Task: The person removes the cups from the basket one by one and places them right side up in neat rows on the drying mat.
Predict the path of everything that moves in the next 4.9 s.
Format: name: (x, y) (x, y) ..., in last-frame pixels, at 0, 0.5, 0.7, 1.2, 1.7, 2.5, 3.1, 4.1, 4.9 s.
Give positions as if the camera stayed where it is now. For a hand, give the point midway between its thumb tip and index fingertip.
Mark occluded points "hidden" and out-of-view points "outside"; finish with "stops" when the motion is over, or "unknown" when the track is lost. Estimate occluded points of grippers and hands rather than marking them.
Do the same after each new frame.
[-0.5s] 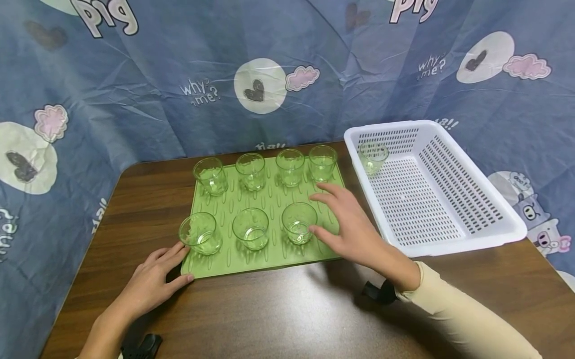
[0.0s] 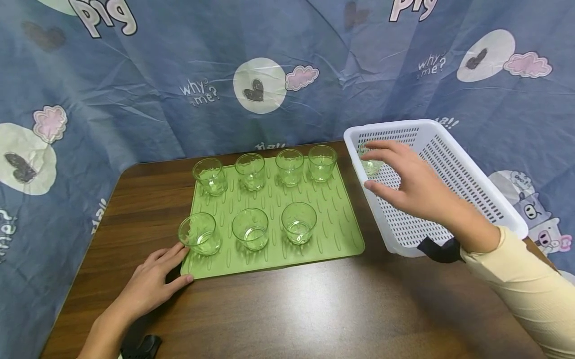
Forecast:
clear green glass cup: (371, 158) (371, 158) (371, 158) (371, 158) (371, 158) (371, 158) (371, 158) (373, 155) (382, 141)
right hand: (353, 172) (363, 152) (369, 145) (376, 138) (376, 142) (364, 148) (359, 152) (356, 153) (366, 135)

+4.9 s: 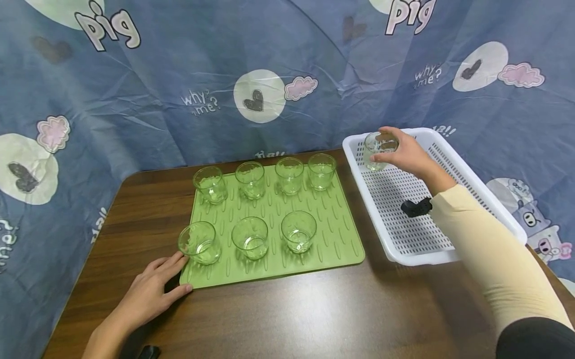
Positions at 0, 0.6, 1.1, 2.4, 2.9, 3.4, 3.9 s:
clear green glass cup: (380, 151) (374, 154) (360, 171) (339, 214) (340, 224) (338, 226) hidden
right hand: (365, 144) (358, 148) (342, 167) (326, 206) (327, 217) (326, 220) unknown

